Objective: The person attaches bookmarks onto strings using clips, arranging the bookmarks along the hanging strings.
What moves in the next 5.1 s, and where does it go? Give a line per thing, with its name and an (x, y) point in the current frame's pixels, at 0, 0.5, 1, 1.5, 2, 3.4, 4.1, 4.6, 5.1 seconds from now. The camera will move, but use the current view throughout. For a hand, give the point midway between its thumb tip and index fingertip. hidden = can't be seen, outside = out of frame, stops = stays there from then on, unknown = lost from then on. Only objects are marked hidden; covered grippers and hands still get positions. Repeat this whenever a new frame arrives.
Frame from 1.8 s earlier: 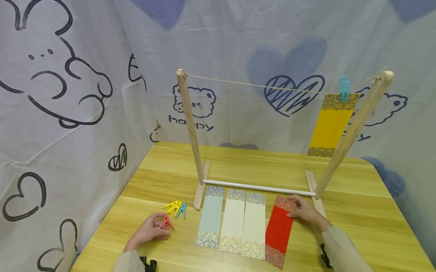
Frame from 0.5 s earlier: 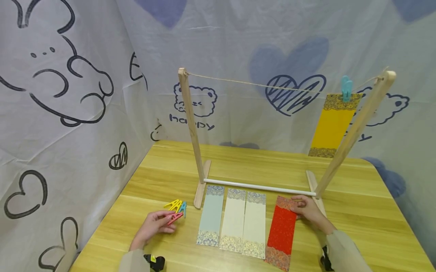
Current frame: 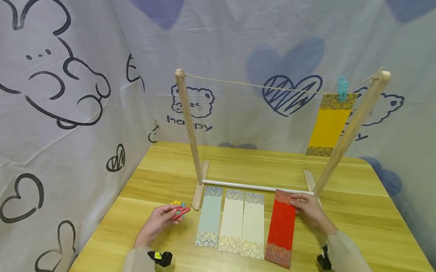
red bookmark: (282, 227) (279, 223) (278, 212) (279, 206) (279, 195) (289, 166) (294, 156) (297, 142) (301, 141)
red clothespin: (181, 213) (191, 207) (206, 202) (218, 191) (223, 184) (234, 162) (243, 151) (248, 140) (258, 130)
left hand: (181, 205) (190, 206) (203, 197) (214, 188) (219, 181) (229, 161) (236, 151) (240, 139) (250, 127)
right hand: (284, 197) (283, 192) (285, 181) (286, 174) (287, 166) (296, 143) (301, 131) (305, 125) (310, 121)

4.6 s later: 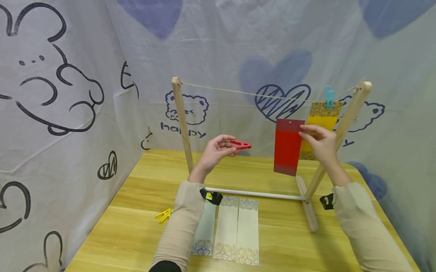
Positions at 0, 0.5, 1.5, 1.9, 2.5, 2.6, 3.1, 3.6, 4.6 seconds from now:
red bookmark: (288, 147) (292, 146) (293, 139) (293, 135) (292, 132) (292, 132) (292, 132) (292, 133) (291, 130)
red clothespin: (241, 145) (251, 135) (267, 109) (271, 96) (282, 85) (281, 85) (289, 88) (293, 90) (293, 95)
left hand: (233, 144) (243, 133) (259, 108) (263, 98) (277, 86) (276, 85) (283, 86) (287, 86) (288, 92)
right hand: (296, 130) (301, 127) (302, 120) (303, 116) (301, 113) stops

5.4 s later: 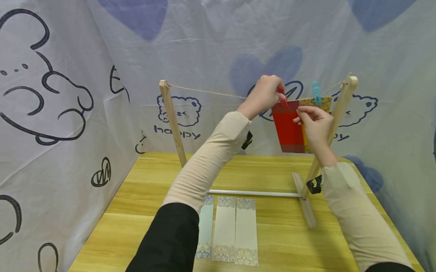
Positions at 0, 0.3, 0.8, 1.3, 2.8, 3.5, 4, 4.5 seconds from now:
red bookmark: (289, 127) (287, 127) (279, 136) stops
red clothespin: (283, 97) (282, 96) (282, 103) stops
left hand: (279, 99) (281, 98) (281, 95) (281, 95) (267, 112) (250, 126) (240, 140) (228, 152)
right hand: (292, 110) (292, 111) (291, 116) (290, 119) (291, 130) (288, 139) (281, 148) (276, 154)

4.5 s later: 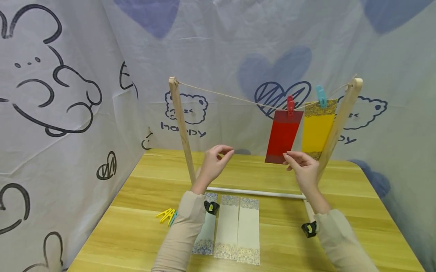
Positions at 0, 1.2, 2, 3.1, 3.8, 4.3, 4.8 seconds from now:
left hand: (232, 151) (204, 178) (192, 192) (176, 209) (177, 213) stops
right hand: (281, 154) (267, 176) (259, 188) (250, 202) stops

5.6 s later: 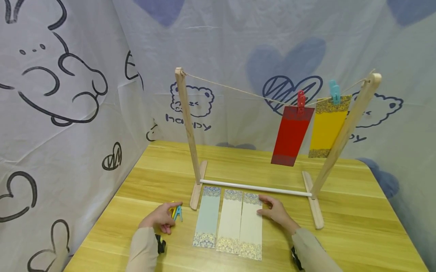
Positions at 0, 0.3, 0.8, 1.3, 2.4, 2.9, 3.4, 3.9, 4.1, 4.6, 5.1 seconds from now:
cream bookmark with patterned ends: (251, 225) (251, 225) (251, 225) (252, 225) (257, 230) (257, 232) (257, 229) (257, 228) (257, 226) (257, 220) (255, 211)
light blue clothespin: (178, 213) (178, 212) (181, 208) (181, 205) (185, 207) (186, 210) (188, 207) (189, 202) (190, 201) (193, 198) (197, 193)
left hand: (179, 208) (180, 208) (183, 205) (182, 201) (184, 202) (185, 204) (187, 201) (189, 197) (191, 199) (191, 194) (195, 190)
right hand: (254, 200) (254, 199) (253, 198) (253, 201) (258, 202) (259, 205) (261, 203) (262, 200) (263, 197) (263, 191) (263, 183)

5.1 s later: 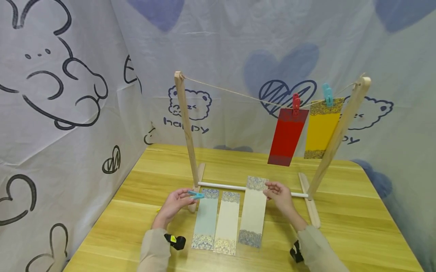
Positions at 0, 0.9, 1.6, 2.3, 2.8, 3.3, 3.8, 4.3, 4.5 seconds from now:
cream bookmark with patterned ends: (253, 212) (252, 189) (252, 177) (254, 163) (255, 155) (257, 150) (258, 145) (259, 142) (259, 142)
light blue clothespin: (196, 195) (203, 184) (207, 172) (217, 160) (220, 149) (223, 140) (228, 134) (231, 127) (234, 123)
left hand: (193, 192) (200, 180) (203, 169) (212, 158) (215, 147) (217, 140) (222, 133) (226, 127) (228, 122)
right hand: (261, 185) (260, 166) (260, 156) (262, 144) (265, 137) (267, 133) (268, 128) (270, 124) (269, 123)

